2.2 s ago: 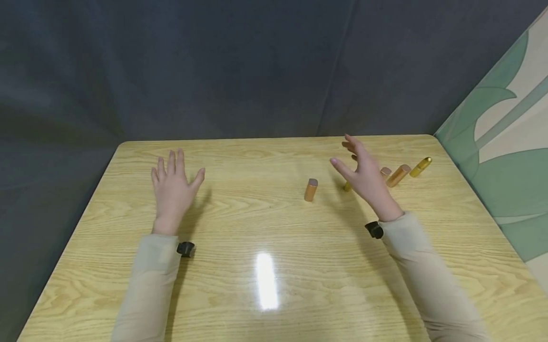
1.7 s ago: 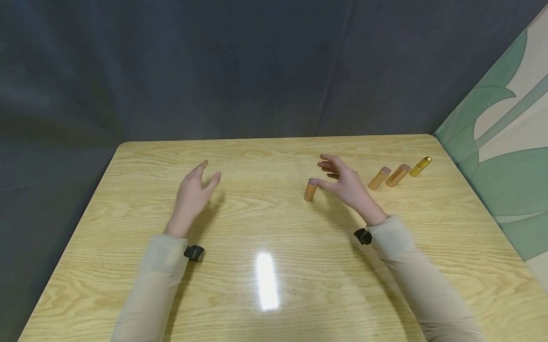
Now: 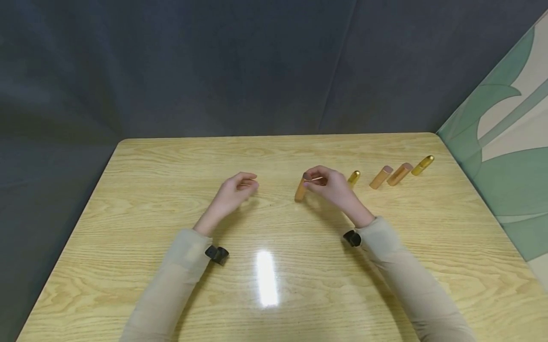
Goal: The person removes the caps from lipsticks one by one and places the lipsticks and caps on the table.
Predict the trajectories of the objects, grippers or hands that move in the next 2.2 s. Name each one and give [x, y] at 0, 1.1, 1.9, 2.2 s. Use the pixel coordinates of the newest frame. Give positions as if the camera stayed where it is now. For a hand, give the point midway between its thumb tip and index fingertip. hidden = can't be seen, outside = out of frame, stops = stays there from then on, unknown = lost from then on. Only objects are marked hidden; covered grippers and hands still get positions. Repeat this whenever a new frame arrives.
rose-gold lipstick base: [299, 197] [281, 196] [281, 200] [282, 201]
rose-gold square lipstick cap: [303, 182] [286, 182] stops
left hand: [263, 181] [290, 193] stops
right hand: [311, 181] [294, 180] stops

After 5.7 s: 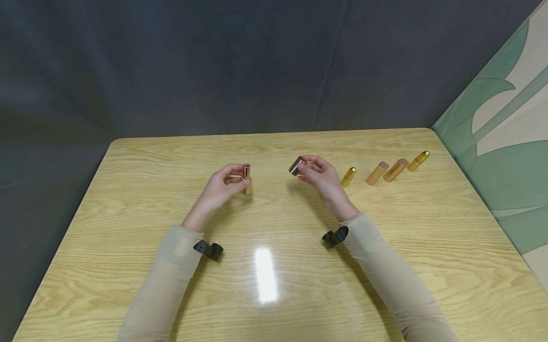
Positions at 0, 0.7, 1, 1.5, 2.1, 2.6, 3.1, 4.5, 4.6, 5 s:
rose-gold lipstick base: [247, 181] [236, 181] [233, 180] [227, 180] [226, 183] stops
rose-gold square lipstick cap: [296, 166] [297, 168] [296, 168] [293, 174] [291, 180] [292, 183] stops
left hand: [254, 174] [243, 174] [240, 173] [234, 172] [232, 173] [232, 177] [233, 179] stops
right hand: [306, 161] [304, 165] [302, 166] [299, 171] [298, 178] [298, 181] stops

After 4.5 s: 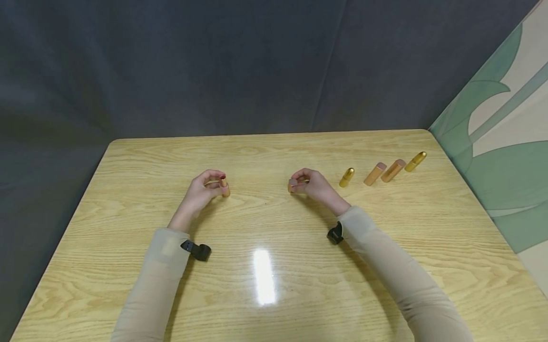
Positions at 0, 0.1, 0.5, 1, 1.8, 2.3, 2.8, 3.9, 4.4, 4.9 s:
right hand: [298, 184] [298, 183] [298, 183] [298, 185] [304, 175] [324, 160] [348, 153] [359, 168] [356, 172] [354, 173]

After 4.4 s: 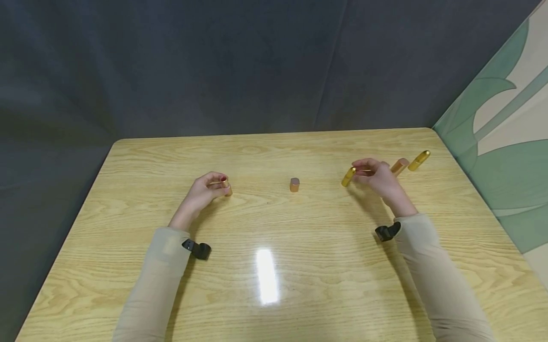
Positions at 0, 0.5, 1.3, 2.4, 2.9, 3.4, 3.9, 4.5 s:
gold lipstick base: [346, 181] [346, 181] [346, 180] [342, 176] [341, 172] [333, 168] [319, 171] [300, 174]
gold bullet-shaped lipstick cap: [351, 172] [352, 172] [352, 172] [354, 164] [354, 161] [346, 158] [333, 158] [314, 159]
left hand: [234, 184] [235, 184] [235, 184] [235, 182] [228, 168] [231, 160] [251, 166] [271, 178]
right hand: [359, 171] [356, 172] [355, 173] [357, 165] [358, 161] [350, 158] [336, 159] [318, 159]

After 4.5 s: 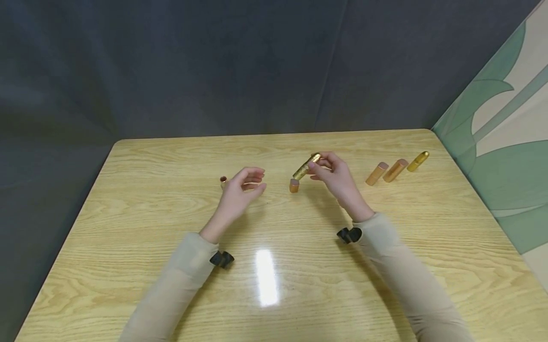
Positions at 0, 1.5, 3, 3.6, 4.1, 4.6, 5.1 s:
gold lipstick base: [300, 174] [273, 190] stops
gold bullet-shaped lipstick cap: [313, 160] [282, 178] stops
left hand: [271, 178] [284, 189] stops
right hand: [317, 160] [286, 181] stops

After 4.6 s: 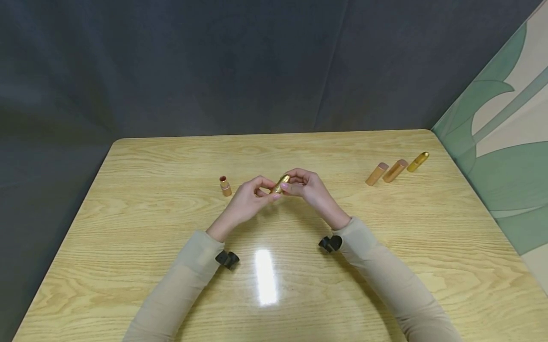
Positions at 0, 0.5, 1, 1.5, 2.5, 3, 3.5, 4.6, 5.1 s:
gold lipstick base: [275, 192] [276, 192] [275, 191] [276, 190] [277, 188] [270, 182] [260, 175] [234, 165] [218, 166]
gold bullet-shaped lipstick cap: [284, 181] [284, 180] [284, 179] [285, 180] [291, 172] [296, 165] [300, 162] [309, 161] [313, 161]
left hand: [285, 191] [285, 192] [284, 191] [284, 191] [284, 188] [278, 180] [268, 170] [240, 158] [224, 157]
right hand: [287, 182] [287, 182] [287, 182] [288, 182] [296, 171] [302, 164] [306, 159] [316, 157] [320, 158]

